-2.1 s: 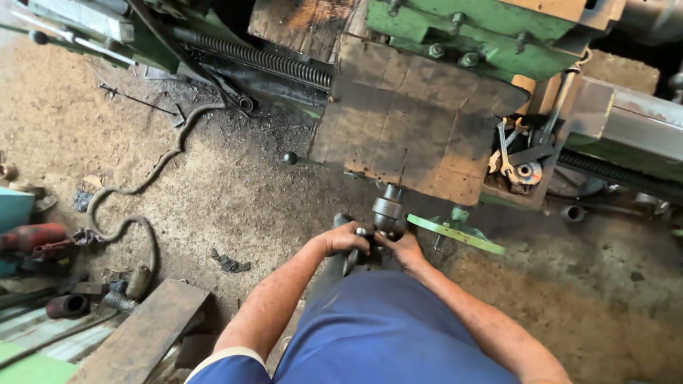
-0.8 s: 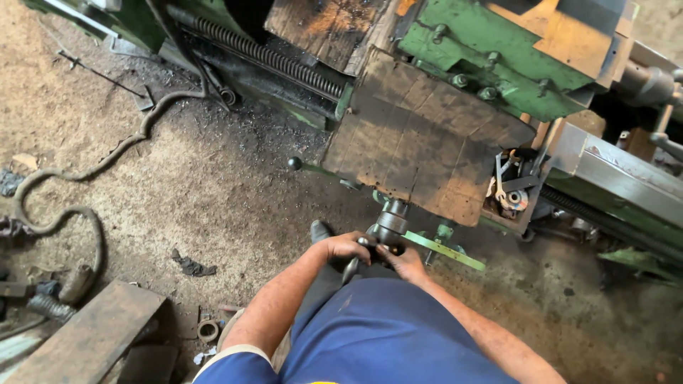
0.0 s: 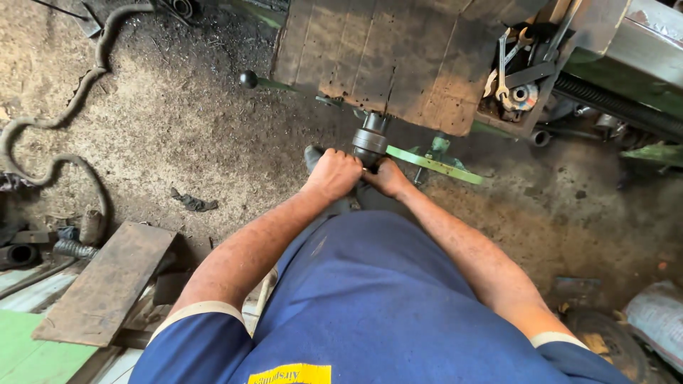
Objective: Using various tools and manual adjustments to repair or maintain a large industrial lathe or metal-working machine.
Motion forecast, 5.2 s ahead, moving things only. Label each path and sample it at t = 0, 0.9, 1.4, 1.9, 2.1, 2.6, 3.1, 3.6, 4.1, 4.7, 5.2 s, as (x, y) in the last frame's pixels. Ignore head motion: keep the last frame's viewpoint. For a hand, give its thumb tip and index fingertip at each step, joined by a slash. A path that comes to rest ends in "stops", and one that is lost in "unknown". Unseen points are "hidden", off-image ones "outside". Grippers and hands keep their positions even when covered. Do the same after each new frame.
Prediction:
steel cross-slide crank handle: (366, 160) (367, 162) (370, 161) (370, 163) (370, 161) (370, 162) (370, 163) (367, 172) (366, 174) (376, 175) (378, 178)
left hand: (352, 170)/(350, 169) (350, 172)/(349, 170) (350, 173)/(350, 170) (349, 176)/(350, 169) (350, 177)/(351, 169) (350, 180)/(350, 169) (349, 182)/(350, 171) (351, 189)/(348, 182) (350, 190)/(348, 182) (355, 195)/(354, 186) (358, 199)/(359, 189)
right hand: (361, 172)/(363, 168) (358, 172)/(367, 167) (360, 172)/(368, 166) (358, 172)/(371, 169) (357, 173)/(373, 172) (357, 173)/(375, 175) (361, 176)/(383, 180) (359, 183)/(377, 188) (358, 185)/(376, 189) (367, 188)/(391, 191) (366, 192)/(393, 195)

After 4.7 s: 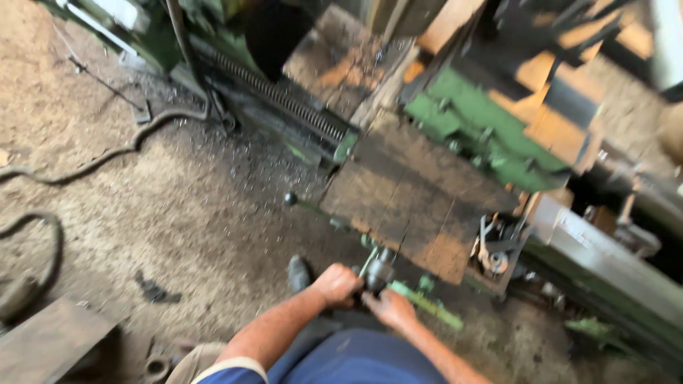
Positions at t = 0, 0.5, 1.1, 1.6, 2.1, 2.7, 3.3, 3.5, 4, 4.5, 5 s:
steel cross-slide crank handle: (372, 286) (375, 290) (374, 292) (375, 290) (375, 291) (377, 292) (378, 294) (380, 293) (381, 293) (376, 293) (363, 298)
left hand: (351, 301)/(352, 292) (353, 306)/(355, 296) (353, 307)/(355, 300) (357, 306)/(353, 300) (355, 306)/(353, 300) (358, 306)/(354, 299) (362, 304)/(357, 297) (367, 305)/(360, 297) (367, 304)/(361, 295) (365, 304)/(358, 293) (341, 283)/(341, 278)
right hand: (364, 297)/(381, 304) (364, 300)/(384, 308) (364, 301)/(385, 309) (362, 300)/(384, 310) (363, 300)/(386, 311) (362, 301)/(390, 314) (362, 300)/(391, 316) (364, 300)/(392, 315) (364, 301)/(391, 314) (366, 303)/(371, 308) (365, 290)/(357, 294)

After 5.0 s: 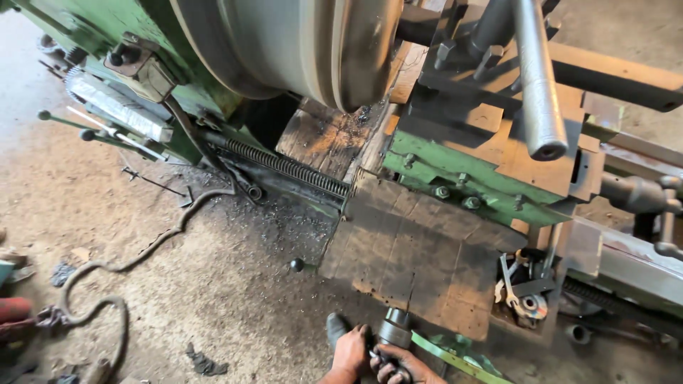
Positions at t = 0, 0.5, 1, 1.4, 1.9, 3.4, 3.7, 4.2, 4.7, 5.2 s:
steel cross-slide crank handle: (386, 354) (388, 354) (387, 356) (386, 356) (387, 356) (382, 347) (369, 354) (378, 354) (384, 356) (388, 358)
left hand: (365, 338)/(365, 332) (374, 352)/(368, 335) (374, 357)/(369, 337) (374, 355)/(370, 337) (376, 357)/(373, 339) (395, 366)/(363, 331) (389, 376)/(363, 345) (392, 375)/(367, 346) (396, 373)/(370, 346) (403, 374)/(375, 346)

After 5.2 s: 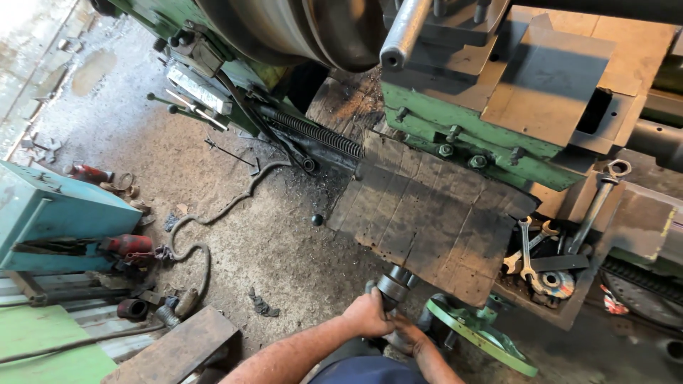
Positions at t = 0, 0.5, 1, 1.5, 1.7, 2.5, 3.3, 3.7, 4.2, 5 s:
steel cross-slide crank handle: (385, 307) (389, 306) (390, 304) (390, 304) (392, 304) (394, 303) (399, 303) (402, 305) (409, 295) (410, 303)
left hand: (392, 320)/(372, 295) (391, 317)/(373, 297) (391, 315)/(374, 296) (391, 317)/(374, 297) (392, 317)/(374, 298) (395, 317)/(378, 298) (394, 320)/(384, 301) (395, 322)/(389, 302) (400, 313)/(395, 292) (401, 316)/(401, 296)
right hand: (385, 316)/(372, 301) (391, 312)/(379, 300) (390, 312)/(383, 302) (389, 312)/(386, 303) (390, 312)/(388, 303) (392, 311)/(393, 301) (402, 316)/(403, 309) (402, 316)/(401, 306) (416, 309)/(419, 295) (404, 310)/(414, 300)

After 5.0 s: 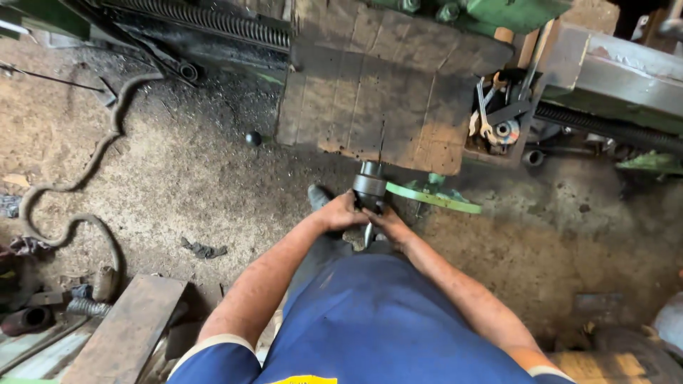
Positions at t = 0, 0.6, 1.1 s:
left hand: (369, 218)/(358, 200) (369, 224)/(370, 207) (370, 228)/(367, 216)
right hand: (365, 212)/(366, 200) (371, 214)/(370, 209) (374, 215)/(373, 213)

